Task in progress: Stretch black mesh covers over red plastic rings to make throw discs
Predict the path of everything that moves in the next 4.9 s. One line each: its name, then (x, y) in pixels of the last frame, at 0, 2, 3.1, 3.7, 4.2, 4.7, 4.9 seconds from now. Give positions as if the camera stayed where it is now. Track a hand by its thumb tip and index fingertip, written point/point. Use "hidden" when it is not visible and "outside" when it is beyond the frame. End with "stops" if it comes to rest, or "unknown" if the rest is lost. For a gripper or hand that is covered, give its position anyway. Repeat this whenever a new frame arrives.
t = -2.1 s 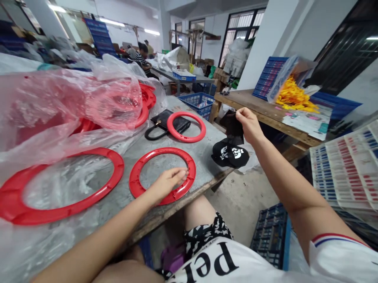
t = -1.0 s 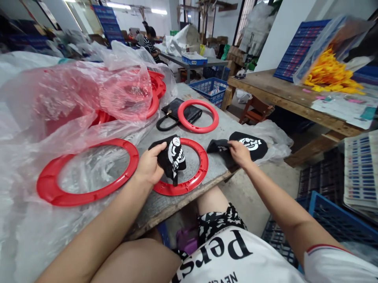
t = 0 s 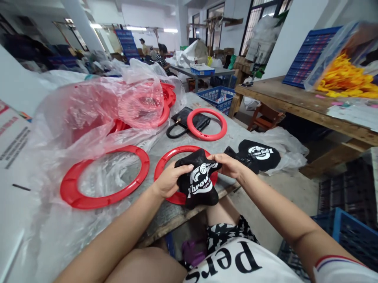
red plastic ring: (185, 175) (185, 175) (185, 175) (184, 191) stops
black mesh cover with white logo: (198, 179) (181, 220) (192, 205) (181, 185) stops
left hand: (197, 167)/(200, 164) (213, 200)/(204, 189) (183, 195)/(178, 189) (170, 164)/(171, 166) (171, 158)/(171, 161) stops

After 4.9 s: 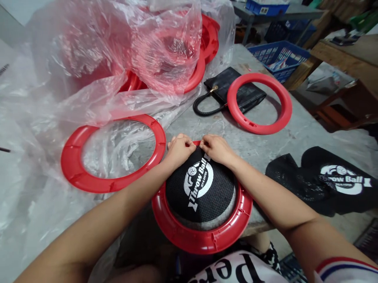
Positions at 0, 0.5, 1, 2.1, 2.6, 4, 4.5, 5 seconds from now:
red plastic ring: (202, 197) (202, 195) (202, 182) (201, 178) stops
black mesh cover with white logo: (200, 184) (200, 182) (199, 175) (199, 182) (200, 184) (199, 190) stops
left hand: (193, 146)/(193, 149) (193, 146)/(193, 149) (194, 142)/(194, 142) (203, 205)/(203, 205) (204, 207)/(203, 210) (201, 233)/(200, 236) (200, 230)/(196, 233) (203, 236)/(197, 235)
right hand: (202, 145)/(201, 147) (203, 144)/(201, 146) (209, 146)/(207, 146) (210, 204)/(212, 206) (210, 211)/(211, 210) (212, 234)/(213, 233) (210, 230)/(214, 233) (213, 233)/(213, 236)

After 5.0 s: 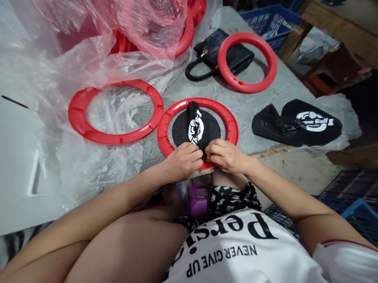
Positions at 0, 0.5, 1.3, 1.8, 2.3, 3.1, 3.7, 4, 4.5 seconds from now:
red plastic ring: (197, 134) (199, 133) (199, 134) (198, 135) (199, 154) (199, 155) (199, 156) (199, 155) (197, 153)
black mesh cover with white logo: (196, 130) (197, 130) (197, 129) (196, 133) (197, 144) (196, 143) (196, 143) (196, 142) (195, 140)
left hand: (201, 162)/(197, 165) (199, 163)/(200, 166) (197, 159)/(199, 157) (178, 143)/(171, 142) (209, 189)/(215, 182) (196, 131)/(195, 125) (190, 119)/(190, 119) (188, 117)/(187, 119) (184, 113)/(184, 116)
right hand: (209, 158)/(209, 163) (210, 159)/(206, 163) (214, 159)/(211, 159) (229, 159)/(225, 154) (223, 122)/(219, 124) (202, 125)/(199, 125) (196, 116)/(196, 117) (194, 115)/(195, 117) (192, 110)/(194, 114)

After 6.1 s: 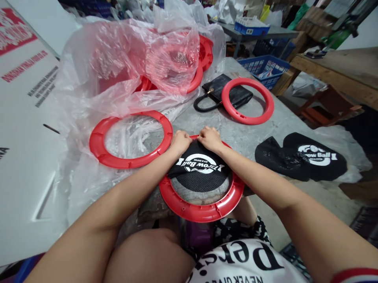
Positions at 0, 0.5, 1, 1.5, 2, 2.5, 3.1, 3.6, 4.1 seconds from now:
red plastic ring: (201, 179) (202, 166) stops
left hand: (191, 140)/(190, 141) (193, 131)/(193, 130) (209, 182)/(207, 172) (207, 177)/(207, 179) (207, 187)/(210, 190) (207, 197)/(208, 198) (208, 195)/(206, 198) stops
right hand: (198, 136)/(199, 140) (211, 170)/(211, 170) (212, 174)/(214, 176) (214, 182)/(214, 174) (218, 190)/(216, 191) (218, 194)/(219, 198) stops

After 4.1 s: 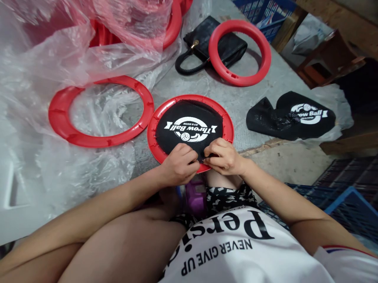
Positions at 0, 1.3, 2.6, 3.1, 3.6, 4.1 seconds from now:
red plastic ring: (190, 134) (196, 142) (199, 163) stops
black mesh cover with white logo: (190, 129) (196, 136) (198, 157) (202, 156) stops
left hand: (197, 165)/(193, 168) (182, 124)/(184, 109) (190, 116)/(189, 118) (191, 120)/(190, 118) (195, 117)/(196, 118) (192, 116)/(194, 118)
right hand: (206, 161)/(209, 165) (230, 164)/(226, 167) (206, 115)/(205, 115) (202, 117)/(202, 119) stops

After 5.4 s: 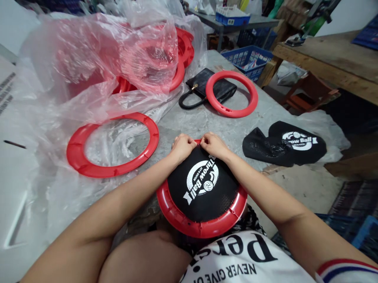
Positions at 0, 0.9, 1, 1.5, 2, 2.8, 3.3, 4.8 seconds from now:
left hand: (194, 142)/(195, 146) (187, 149)/(188, 150) (186, 148)/(188, 150) (184, 146)/(185, 148) (184, 146)/(186, 148) (185, 146)/(187, 148) (178, 150)/(181, 152) (179, 151)/(180, 152)
right hand: (203, 142)/(202, 144) (194, 146)/(194, 148) (194, 146)/(194, 148) (193, 144)/(194, 146) (195, 143)/(195, 145) (197, 143)/(195, 146) (189, 145)/(185, 143) (186, 146)/(187, 148)

